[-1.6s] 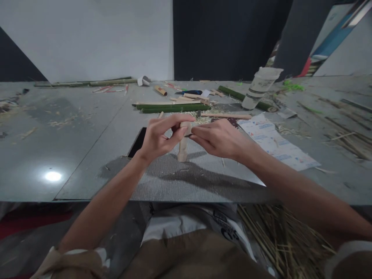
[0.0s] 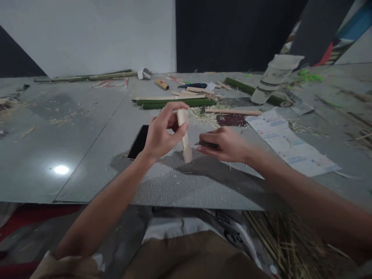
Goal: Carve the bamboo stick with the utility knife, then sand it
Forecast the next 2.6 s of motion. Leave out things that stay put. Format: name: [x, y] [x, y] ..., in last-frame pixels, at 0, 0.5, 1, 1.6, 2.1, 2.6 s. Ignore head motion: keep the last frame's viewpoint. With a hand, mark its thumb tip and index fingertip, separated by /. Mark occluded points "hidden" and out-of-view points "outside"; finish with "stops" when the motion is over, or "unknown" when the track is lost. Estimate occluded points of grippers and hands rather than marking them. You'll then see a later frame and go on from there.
pale carved bamboo stick: [185, 137] [187, 132] [190, 123] [199, 138] [195, 137] [212, 139]
green and black utility knife: [209, 144] [205, 143] [234, 113] [220, 125] [225, 127] [222, 134]
left hand: [186, 127]/[188, 111] [185, 122]/[178, 116] [177, 118]/[171, 120] [206, 140]/[205, 141] [203, 140]/[199, 143] [190, 121]/[193, 119]
right hand: [196, 150]/[204, 150] [199, 141]/[201, 149] [224, 113]/[222, 110] [211, 124]/[209, 126] [214, 114]/[211, 119] [211, 120]/[215, 129]

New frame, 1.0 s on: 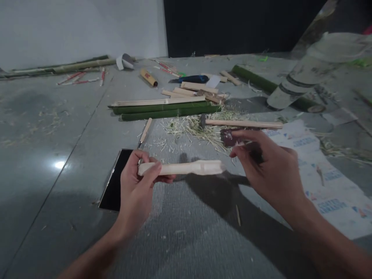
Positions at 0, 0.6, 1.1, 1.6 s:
pale carved bamboo stick: [181, 168] [197, 189] [191, 182] [216, 190]
green and black utility knife: [253, 151] [230, 170] [238, 183] [232, 185]
left hand: [162, 162]/[151, 166] [208, 200]/[205, 193] [202, 196]/[197, 193] [180, 173]/[186, 176]
right hand: [236, 148]/[233, 139] [215, 167]/[212, 166] [221, 156]/[215, 154] [214, 157]/[220, 165]

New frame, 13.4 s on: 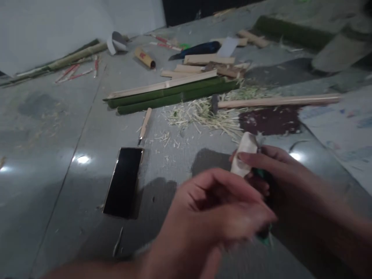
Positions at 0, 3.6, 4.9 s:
pale carved bamboo stick: [239, 169] [233, 183] [191, 161]
green and black utility knife: [262, 190] [261, 195] [243, 166]
left hand: [271, 218]/[259, 207] [233, 203]/[227, 203] [197, 171]/[203, 175]
right hand: [234, 154]/[242, 166] [230, 156]/[239, 169] [240, 171]/[227, 162]

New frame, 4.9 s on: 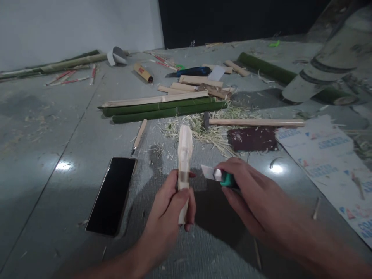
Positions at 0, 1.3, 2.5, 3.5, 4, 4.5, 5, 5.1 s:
pale carved bamboo stick: [184, 174] [190, 173] [186, 174] [181, 184] [181, 184] [181, 185] [178, 186] [178, 187]
green and black utility knife: [230, 181] [218, 188] [217, 191] [212, 198] [211, 200] [210, 200] [209, 204] [209, 203]
left hand: [189, 184]/[194, 189] [190, 190]/[197, 206] [190, 194]/[192, 212] [200, 194]/[193, 193] [202, 198]/[192, 195] [203, 195]/[200, 202] [201, 193]/[202, 238] [201, 194]/[202, 239]
right hand: [227, 185]/[216, 176] [221, 190]/[207, 174] [221, 193]/[207, 173] [215, 201]/[197, 184] [215, 202]/[199, 186] [212, 203]/[199, 185] [212, 208]/[196, 186] [212, 207]/[196, 186]

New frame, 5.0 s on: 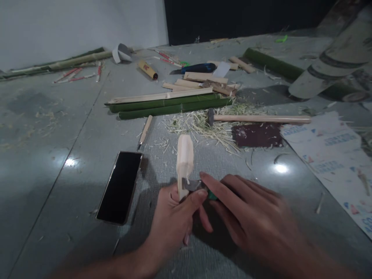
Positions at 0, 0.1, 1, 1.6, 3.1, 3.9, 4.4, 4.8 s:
pale carved bamboo stick: [184, 178] [184, 179] [183, 180] [187, 182] [190, 178] [191, 180] [190, 179] [187, 178]
green and black utility knife: [214, 195] [214, 194] [215, 194] [219, 197] [220, 196] [218, 201] stops
left hand: [206, 185]/[207, 226] [207, 186]/[208, 227] [207, 188]/[208, 200] [215, 199]/[204, 199] [189, 184]/[195, 195] [211, 200]/[196, 199] [206, 193]/[198, 198] [212, 200]/[197, 197]
right hand: [217, 199]/[202, 178] [217, 198]/[202, 178] [218, 195]/[201, 178] [221, 203]/[202, 181] [219, 201]/[205, 185] [220, 205]/[203, 187] [220, 202]/[204, 182] [221, 204]/[203, 186]

